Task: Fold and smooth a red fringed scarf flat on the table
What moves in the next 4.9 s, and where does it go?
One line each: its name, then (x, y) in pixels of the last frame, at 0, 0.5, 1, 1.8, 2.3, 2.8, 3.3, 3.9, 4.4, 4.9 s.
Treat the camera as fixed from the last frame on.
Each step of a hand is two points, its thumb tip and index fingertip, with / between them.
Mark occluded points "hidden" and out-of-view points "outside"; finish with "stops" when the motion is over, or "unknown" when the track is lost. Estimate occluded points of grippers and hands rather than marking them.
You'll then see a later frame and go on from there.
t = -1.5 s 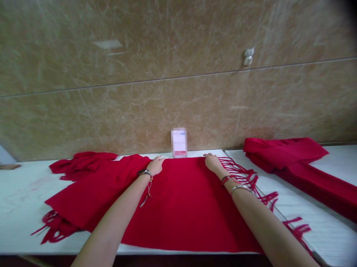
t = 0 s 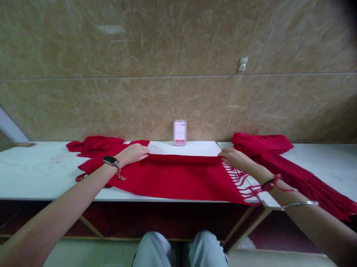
red fringed scarf: (165, 177) (166, 181) (170, 177) (173, 165) (175, 164) (173, 165) stops
left hand: (148, 154)/(148, 156) (158, 169)/(155, 170) (174, 169)/(173, 161) (177, 166)/(180, 157) (173, 166)/(178, 160) (172, 156)/(174, 156) (172, 155)/(173, 157) (171, 156)/(173, 157) (171, 158)/(173, 157) (171, 153)/(173, 154)

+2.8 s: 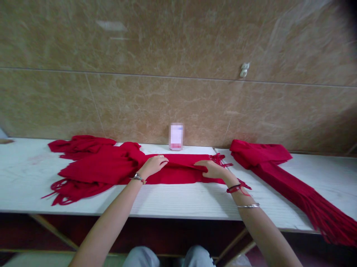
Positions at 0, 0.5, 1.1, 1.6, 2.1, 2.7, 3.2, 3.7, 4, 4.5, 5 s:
red fringed scarf: (166, 172) (166, 172) (167, 172) (167, 171) (166, 170) (166, 167) (161, 165) stops
left hand: (166, 162)/(169, 163) (166, 161)/(167, 163) (165, 162)/(167, 163) (165, 164)/(167, 163) (164, 160)/(167, 160) (159, 180)/(169, 181) (186, 181)/(191, 172) (183, 181)/(190, 178) (196, 179)/(201, 179) (196, 184)/(200, 175) (195, 180)/(197, 170)
right hand: (205, 173)/(193, 165) (205, 171)/(196, 160) (206, 162)/(203, 162) (208, 159)/(205, 159) (221, 161)/(216, 160) (223, 180)/(216, 180) (225, 178)/(218, 179) (224, 182)/(217, 185) (224, 180)/(216, 180) (227, 184)/(221, 187) (231, 183)/(225, 183)

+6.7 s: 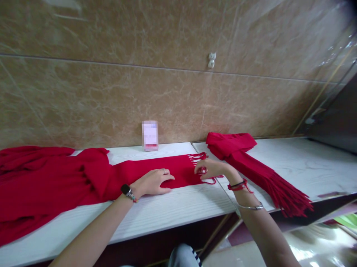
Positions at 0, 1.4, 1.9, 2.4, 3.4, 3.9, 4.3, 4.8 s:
left hand: (171, 190)/(174, 180) (175, 182)/(179, 179) (184, 185)/(186, 174) (182, 184)/(182, 171) unknown
right hand: (202, 178)/(195, 176) (203, 186)/(202, 188) (195, 166)/(191, 166) (212, 161)/(208, 163) (211, 168)/(212, 171) (208, 168)/(206, 170) (198, 162)/(194, 162) (197, 160)/(192, 159)

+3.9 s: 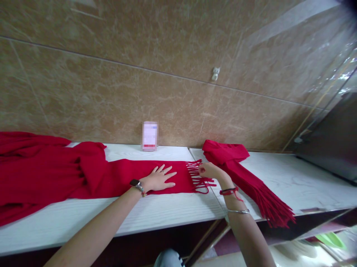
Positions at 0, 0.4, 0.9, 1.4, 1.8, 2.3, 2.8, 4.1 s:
right hand: (203, 173)/(201, 175) (193, 167)/(190, 167) (193, 165)/(188, 163) (193, 164)/(188, 160) (191, 164)/(188, 157) (195, 164)/(190, 157) (195, 164)/(192, 158) (203, 186)/(198, 189)

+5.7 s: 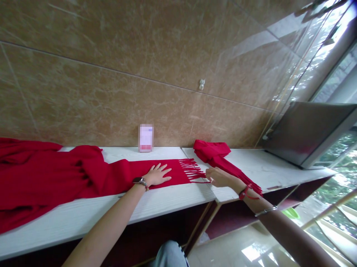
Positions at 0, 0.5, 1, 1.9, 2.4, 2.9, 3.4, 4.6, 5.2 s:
right hand: (212, 180)/(208, 182) (205, 171)/(202, 173) (207, 172)/(204, 174) (187, 166)/(185, 160) (191, 169)/(188, 166) (175, 167)/(172, 163) (176, 162)/(175, 156) (164, 174)/(160, 167) (160, 178)/(157, 168)

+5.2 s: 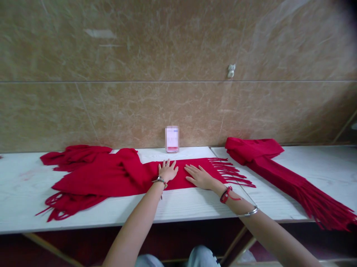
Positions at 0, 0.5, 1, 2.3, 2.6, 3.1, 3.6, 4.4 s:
red fringed scarf: (155, 175) (154, 175) (153, 178) (154, 179) (154, 178) (147, 180) (147, 181) (144, 182)
left hand: (178, 167)/(175, 161) (178, 167)/(176, 161) (148, 162)/(147, 155) (116, 178)/(118, 171) (113, 174)/(113, 166) (70, 161)/(71, 154) (94, 167)/(97, 157) (75, 178)/(79, 172)
right hand: (187, 178)/(184, 168) (184, 174)/(183, 164) (185, 177)/(183, 168) (185, 177)/(183, 168) (177, 174)/(176, 165) (150, 183)/(149, 174) (153, 180)/(150, 171) (148, 183)/(147, 171)

